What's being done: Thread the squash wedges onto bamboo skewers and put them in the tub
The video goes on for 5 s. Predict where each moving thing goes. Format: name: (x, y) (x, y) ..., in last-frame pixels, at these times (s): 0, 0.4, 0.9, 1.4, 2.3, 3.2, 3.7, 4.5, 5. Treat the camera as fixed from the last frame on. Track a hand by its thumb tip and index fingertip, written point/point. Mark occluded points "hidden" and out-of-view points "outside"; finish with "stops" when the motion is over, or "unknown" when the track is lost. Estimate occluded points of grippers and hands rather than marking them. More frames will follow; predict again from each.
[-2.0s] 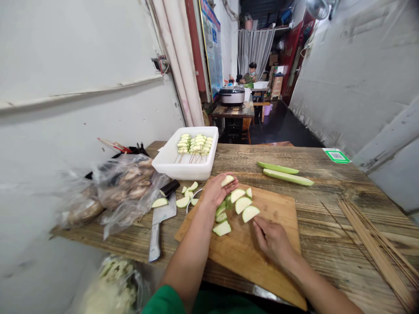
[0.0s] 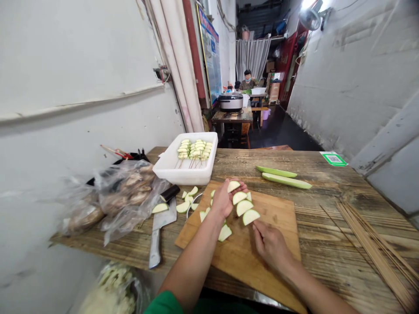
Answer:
bamboo skewer loaded with squash wedges: (246, 210) (247, 210) (247, 211) (248, 210) (253, 202) (184, 148) (195, 148) hidden hidden
squash wedge: (233, 186) (234, 186) (237, 186) (239, 188) (244, 180) (180, 130) (198, 135) hidden hidden
left hand: (230, 179)/(238, 180) (232, 179)/(237, 181) (235, 180)/(239, 182) (238, 182)/(242, 183) (238, 180)/(246, 181) (187, 135)/(188, 135) (200, 136)/(199, 137) (215, 135)/(210, 137) (209, 232)/(207, 217)
right hand: (256, 229)/(248, 226) (256, 229)/(249, 229) (256, 229)/(251, 232) (256, 230)/(250, 230) (262, 224)/(256, 217) (263, 227)/(253, 219) unknown

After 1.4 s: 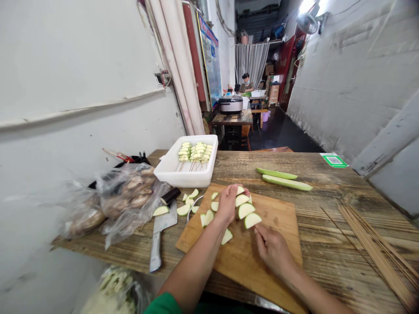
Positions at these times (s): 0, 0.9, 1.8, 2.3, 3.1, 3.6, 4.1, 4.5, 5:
bamboo skewer loaded with squash wedges: (248, 213) (253, 204) (184, 151) (196, 151) hidden hidden hidden hidden hidden
squash wedge: (240, 190) (244, 182) (181, 133) (198, 138) hidden hidden hidden hidden hidden
left hand: (238, 184)/(242, 186) (238, 183)/(246, 183) (187, 138)/(188, 138) (200, 139)/(199, 140) (215, 137)/(210, 140) (209, 235)/(208, 220) (229, 246)/(226, 222) (238, 229)/(224, 202) (247, 235)/(243, 209)
right hand: (257, 232)/(250, 233) (262, 226)/(256, 219) (263, 229)/(253, 221) unknown

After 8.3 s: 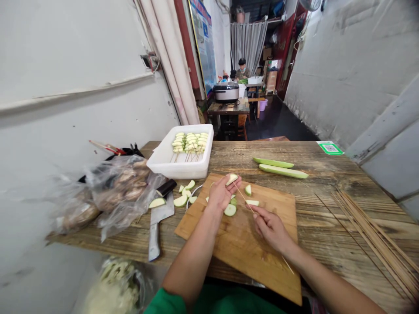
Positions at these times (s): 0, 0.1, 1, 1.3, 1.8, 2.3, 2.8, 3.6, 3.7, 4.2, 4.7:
bamboo skewer: (263, 227) (264, 227) (274, 238) (274, 239) (273, 242) (272, 243) (272, 243) (264, 223) (265, 224) (281, 211) (279, 213)
squash wedge: (232, 179) (233, 179) (243, 185) (247, 186) (250, 188) (251, 189) (253, 190) (249, 187) (250, 187) (278, 184) (274, 187)
squash wedge: (253, 202) (253, 202) (253, 202) (253, 202) (253, 202) (253, 202) (253, 202) (253, 202) (253, 202) (253, 202) (251, 189)
left hand: (230, 176)/(233, 175) (231, 176)/(233, 175) (241, 180)/(245, 181) (244, 182)/(247, 183) (248, 186)/(248, 188) (249, 186)/(248, 188) (251, 187)/(250, 190) (248, 184)/(248, 186) (251, 186)/(251, 188) (254, 197)/(260, 191) (251, 193)/(255, 185)
right hand: (254, 216)/(246, 207) (254, 216)/(246, 207) (257, 212)/(248, 204) (258, 211)/(248, 204) (258, 211)/(248, 206) (257, 211)/(248, 207) (257, 210)/(249, 208) (257, 208)/(252, 212) (257, 207)/(252, 212) (279, 192)/(273, 195) (275, 195)/(268, 198)

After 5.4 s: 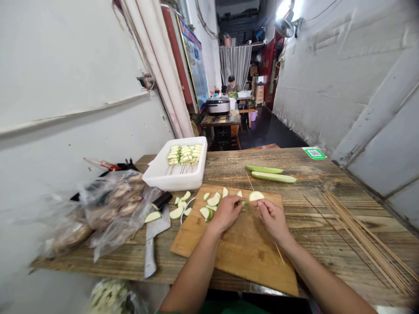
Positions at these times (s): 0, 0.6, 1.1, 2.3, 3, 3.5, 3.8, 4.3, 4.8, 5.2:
bamboo skewer: (265, 216) (259, 232) (259, 232) (260, 233) (260, 235) (260, 235) (260, 235) (257, 234) (255, 238) (256, 239)
squash wedge: (257, 196) (244, 210) (244, 210) (245, 211) (246, 210) (245, 210) (246, 210) (242, 210) stops
squash wedge: (242, 203) (242, 228) stops
left hand: (244, 205)/(248, 203) (226, 187)/(228, 185) (224, 186)/(225, 183) (227, 187)/(228, 185) (229, 189)/(230, 187) (230, 190)/(231, 189) (230, 191)/(231, 189) (222, 182)/(232, 181) (226, 185)/(233, 187) (228, 186)/(235, 188)
right hand: (259, 203)/(254, 207) (248, 217)/(243, 221) (248, 217)/(242, 221) (248, 217)/(244, 223) (248, 217)/(244, 223) (248, 217)/(244, 222) (249, 217)/(244, 222) (246, 217)/(242, 224) (244, 219)/(241, 227) (244, 220)/(241, 228)

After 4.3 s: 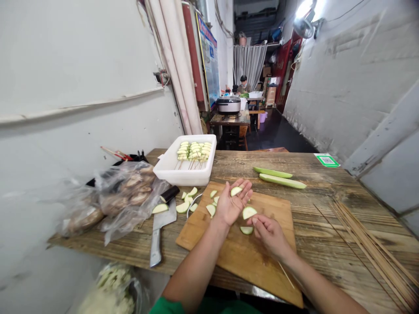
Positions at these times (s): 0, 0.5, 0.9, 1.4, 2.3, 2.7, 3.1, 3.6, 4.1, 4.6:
bamboo skewer: (264, 238) (261, 241) (262, 243) (264, 238) (263, 223) (262, 222) (271, 216) (270, 217) (270, 218) (261, 229)
squash wedge: (249, 212) (249, 214) (249, 215) (252, 212) (258, 200) (259, 201) (267, 199) (266, 201) (266, 201) (252, 212)
squash wedge: (236, 190) (238, 191) (240, 192) (245, 195) (254, 192) (253, 194) (265, 188) (264, 189) (263, 189) (245, 200)
squash wedge: hidden hidden hidden hidden hidden hidden hidden hidden (239, 200) (233, 183)
left hand: (231, 182)/(241, 181) (234, 185)/(242, 188) (237, 186)/(244, 189) (238, 188)/(251, 193) (257, 197)/(261, 201) (258, 197)/(262, 200) (242, 191)/(245, 188) (232, 210)/(230, 204) (242, 201)/(240, 201) (231, 183)/(232, 181)
right hand: (253, 219)/(248, 225) (251, 221)/(247, 229) (252, 222)/(247, 229) (254, 219)/(250, 226) (257, 214)/(252, 218) (259, 213)/(253, 217) (267, 208)/(261, 209) (269, 208)/(261, 209) (267, 209)/(259, 210) (255, 219)/(248, 225)

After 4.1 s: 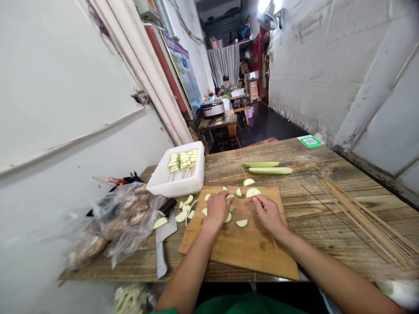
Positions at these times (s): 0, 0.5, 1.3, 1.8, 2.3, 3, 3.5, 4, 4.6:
bamboo skewer: (259, 207) (252, 219) (251, 219) (250, 220) (251, 220) (253, 221) stops
squash wedge: (253, 192) (242, 205) stops
squash wedge: (249, 181) (234, 196) (233, 198) stops
squash wedge: (230, 197) (222, 183) (220, 183) (220, 186) (221, 187) (225, 187) (227, 185) stops
left hand: (233, 197)/(232, 197) (220, 182)/(221, 181) (219, 184)/(218, 182) (218, 184)/(219, 184) (219, 184)/(220, 184) (222, 186)/(223, 185) (225, 185)/(224, 184) (226, 186)/(224, 187) (227, 187)/(226, 187)
right hand: (254, 199)/(249, 202) (245, 211)/(241, 218) (244, 212)/(243, 221) stops

